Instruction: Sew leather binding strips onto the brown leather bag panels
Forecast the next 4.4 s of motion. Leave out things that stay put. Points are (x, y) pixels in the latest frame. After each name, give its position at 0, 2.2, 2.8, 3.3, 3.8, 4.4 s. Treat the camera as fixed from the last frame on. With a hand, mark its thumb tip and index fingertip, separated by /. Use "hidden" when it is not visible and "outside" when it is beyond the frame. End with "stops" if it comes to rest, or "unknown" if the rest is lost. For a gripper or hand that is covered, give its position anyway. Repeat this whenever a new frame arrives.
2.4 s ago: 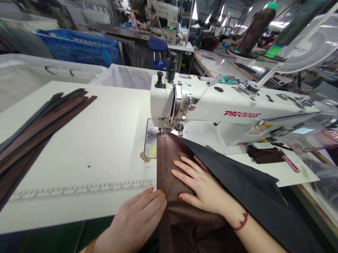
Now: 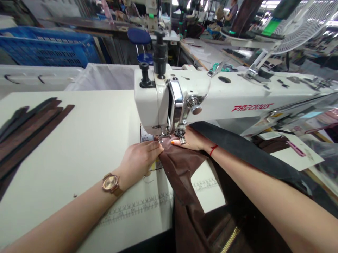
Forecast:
brown leather bag panel with binding strip: (211, 193) hidden (144, 194) (138, 216) (139, 237) (157, 241)

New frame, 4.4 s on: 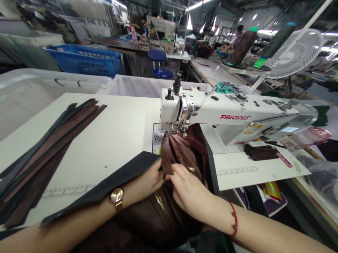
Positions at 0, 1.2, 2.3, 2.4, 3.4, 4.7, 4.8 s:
brown leather bag panel with binding strip: (161, 200) (159, 192) (162, 193) (161, 193) (164, 194) stops
left hand: (166, 176)/(170, 176) (164, 162)/(171, 159) (167, 161)/(173, 159) (168, 163)/(173, 162) (154, 200)/(164, 177) stops
right hand: (176, 188)/(168, 181) (172, 159)/(172, 164) (171, 162)/(173, 162) (171, 163)/(173, 166) (169, 171)/(164, 168) (166, 162)/(168, 166) (165, 162)/(169, 166)

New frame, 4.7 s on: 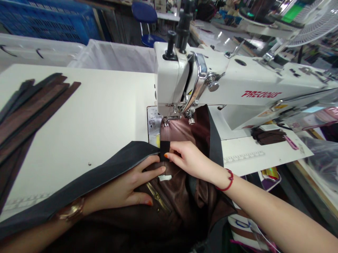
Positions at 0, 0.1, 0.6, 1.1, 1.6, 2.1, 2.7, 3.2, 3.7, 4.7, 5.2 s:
brown leather bag panel with binding strip: (166, 193) (167, 193) (166, 193) (162, 190) (165, 190) (175, 187) (174, 176) (173, 164) (168, 156) (167, 153) (178, 163)
left hand: (154, 199)/(167, 170) (154, 199)/(167, 170) (152, 197)/(166, 171) (149, 191)/(163, 166) (152, 193)/(167, 167) (159, 193)/(173, 166) (159, 180)/(171, 154) (157, 162)/(168, 139) (158, 146)/(168, 127) (158, 142)/(167, 125) (172, 147)/(169, 129)
right hand: (167, 155)/(170, 160) (166, 155)/(171, 160) (166, 156)/(167, 160) (170, 177)/(164, 168) (176, 176)/(168, 167) (186, 177)/(174, 168) (184, 166)/(173, 158) (180, 149)/(171, 144) (177, 133)/(171, 132) (175, 131)/(170, 130) unknown

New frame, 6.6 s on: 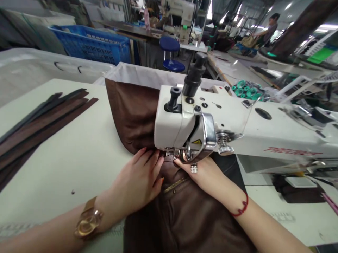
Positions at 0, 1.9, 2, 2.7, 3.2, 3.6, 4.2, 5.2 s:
brown leather bag panel with binding strip: (177, 184) (174, 184) (174, 184) (174, 182) (173, 182) (174, 182) (172, 169) (200, 177)
left hand: (161, 177)/(163, 162) (161, 171)/(164, 158) (161, 171)/(163, 158) (161, 169)/(163, 154) (161, 170)/(164, 156) (162, 170)/(163, 155) (152, 191)/(163, 172) (121, 168)/(136, 160)
right hand: (183, 165)/(175, 162) (183, 158)/(183, 164) unknown

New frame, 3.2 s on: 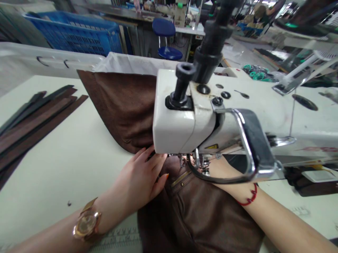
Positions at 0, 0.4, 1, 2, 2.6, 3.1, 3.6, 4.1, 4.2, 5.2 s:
brown leather bag panel with binding strip: (180, 184) (180, 184) (178, 171) (209, 180) (201, 179) (206, 179) (202, 178) (201, 175) (199, 173) (186, 166)
left hand: (164, 173)/(167, 157) (166, 172)/(166, 155) (157, 198)/(167, 176) (119, 176)/(136, 164) (152, 215)/(170, 203) (153, 196)/(165, 190) (157, 194)/(165, 186) (155, 215)/(169, 201) (157, 216)/(169, 203) (158, 202)/(171, 188)
right hand: (192, 156)/(188, 166) (189, 156)/(185, 163) (197, 175)/(189, 167) (170, 211)/(163, 184) (184, 213)/(171, 195) (184, 211)/(173, 197) (182, 211)/(171, 196) (185, 211)/(174, 197) (187, 211)/(175, 195) (186, 193)/(174, 181)

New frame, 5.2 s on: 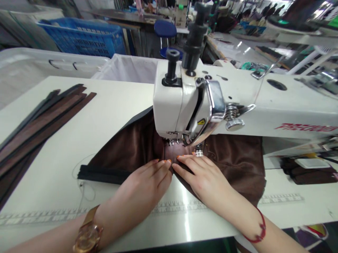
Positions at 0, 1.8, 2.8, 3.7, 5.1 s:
brown leather bag panel with binding strip: (185, 153) (193, 170) (196, 175) (197, 177) (194, 186)
left hand: (159, 182)/(171, 172) outside outside/(190, 239) unknown
right hand: (184, 176)/(173, 166) outside/(193, 223) (193, 161)/(195, 153) outside/(179, 225) outside

